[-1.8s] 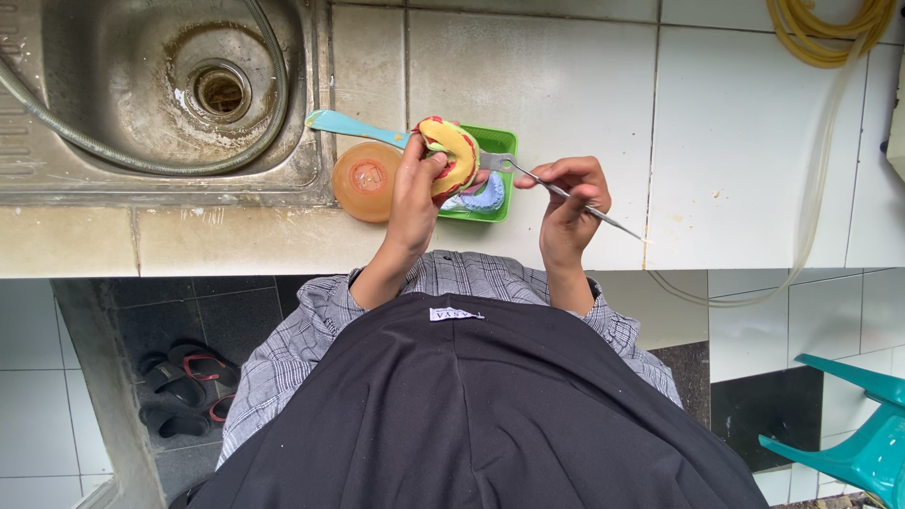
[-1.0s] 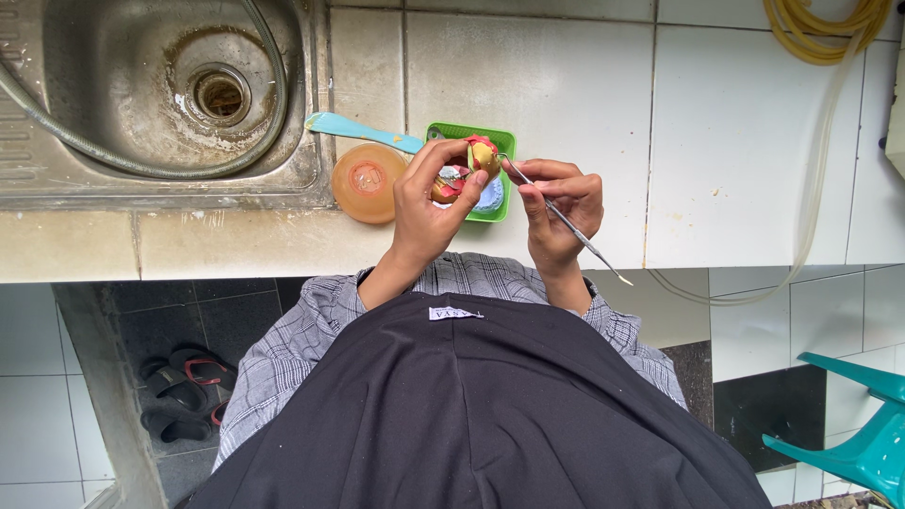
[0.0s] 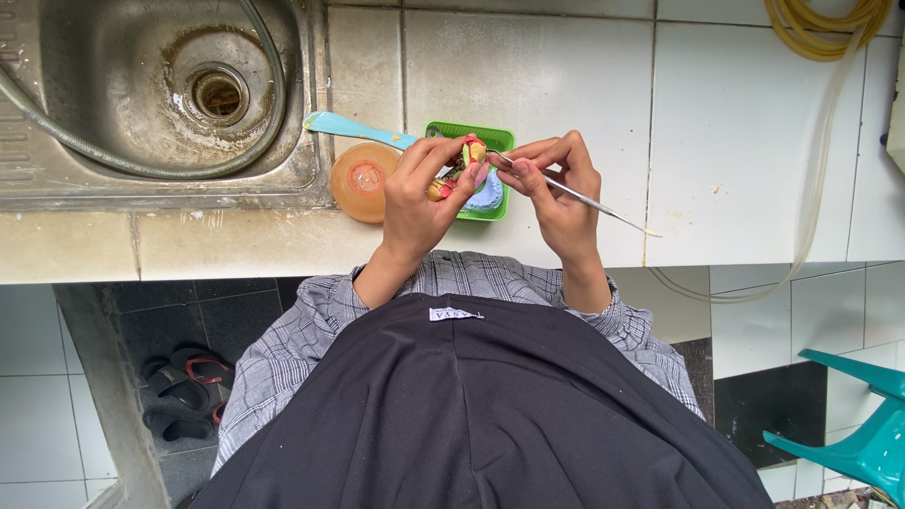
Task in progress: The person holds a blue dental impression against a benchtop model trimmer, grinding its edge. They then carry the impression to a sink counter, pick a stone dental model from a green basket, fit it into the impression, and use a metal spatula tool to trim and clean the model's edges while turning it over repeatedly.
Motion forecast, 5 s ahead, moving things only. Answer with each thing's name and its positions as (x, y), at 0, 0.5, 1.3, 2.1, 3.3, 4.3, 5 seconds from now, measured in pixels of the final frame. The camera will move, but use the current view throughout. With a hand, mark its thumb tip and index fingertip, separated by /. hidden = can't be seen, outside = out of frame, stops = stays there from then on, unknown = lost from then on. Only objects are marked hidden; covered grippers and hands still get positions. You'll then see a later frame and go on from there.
yellow dental model in metal impression tray: (464, 164) (467, 166) (468, 171) (475, 147) (481, 179) (485, 165) (492, 178)
thin metal spatula tool: (577, 195) (577, 195) (573, 199) (553, 183) (533, 195) (531, 213) (535, 213)
left hand: (476, 168)/(467, 139) (477, 170)/(468, 147) (475, 172)/(468, 151) (442, 146)/(456, 120) (467, 144)/(467, 154) (490, 167)/(477, 157) (493, 172)/(483, 163)
right hand: (521, 159)/(533, 162) (527, 164)/(540, 167) (543, 167)/(539, 154) (524, 158)/(505, 149) (482, 188)/(472, 171) (499, 171)/(482, 162) (507, 184)/(489, 170)

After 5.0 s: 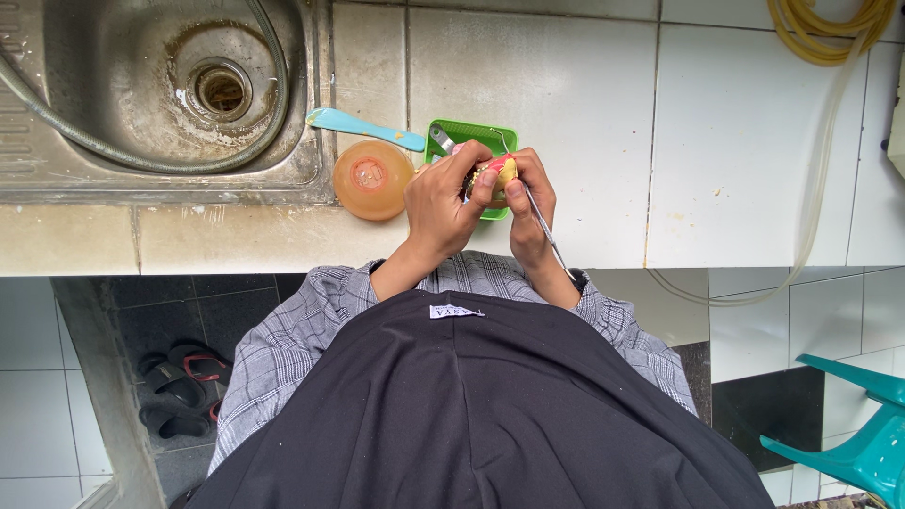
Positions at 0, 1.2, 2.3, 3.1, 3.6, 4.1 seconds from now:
yellow dental model in metal impression tray: (495, 177) (502, 149) (497, 146) (509, 161) stops
thin metal spatula tool: (537, 212) (545, 191) (535, 187) (552, 197) (549, 202) (556, 192)
left hand: (496, 170)/(486, 161) (478, 169)/(468, 139) (497, 181)/(487, 157) (493, 172)/(476, 142) (506, 178)/(484, 145) (502, 186)/(486, 149)
right hand: (510, 183)/(492, 169) (515, 178)/(509, 141) (512, 188)/(521, 104) (554, 147)/(505, 143) (543, 151)/(498, 141) (548, 145)/(506, 140)

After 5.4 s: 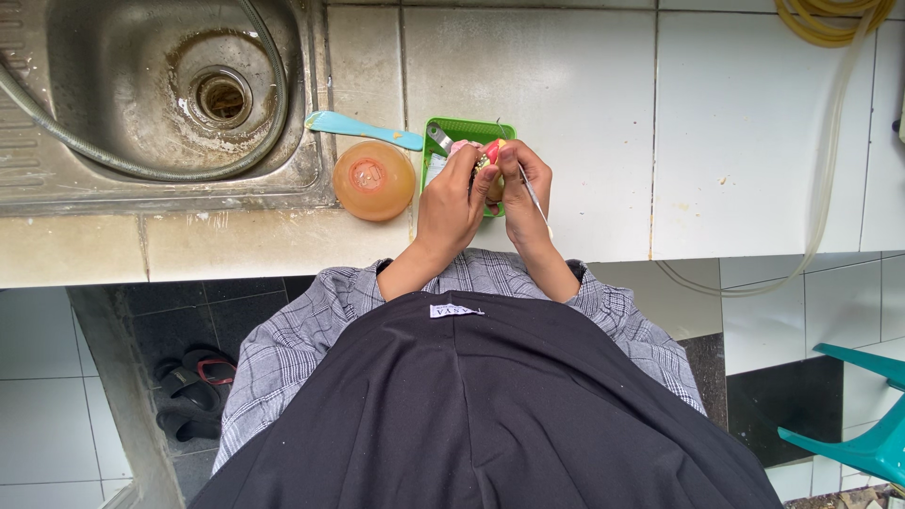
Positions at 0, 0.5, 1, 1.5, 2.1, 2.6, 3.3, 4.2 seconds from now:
yellow dental model in metal impression tray: (491, 164) (495, 172) (504, 182) (488, 176) (482, 182) (468, 195) (471, 197) (540, 191)
thin metal spatula tool: (526, 184) (529, 182) (537, 185) (524, 183) (513, 185) (571, 172) (573, 168) (654, 193)
left hand: (492, 166)/(481, 154) (490, 167)/(487, 160) (502, 178)/(490, 181) (474, 162)/(480, 169) (469, 169)/(481, 167) (431, 159)/(473, 158) (439, 165)/(455, 181) (525, 149)/(538, 171)
right hand: (513, 149)/(486, 158) (521, 151)/(489, 161) (533, 164)/(506, 175) (502, 172)/(492, 159) (489, 178)/(488, 159) (543, 161)/(545, 144) (524, 177)/(518, 174) (611, 175)/(603, 172)

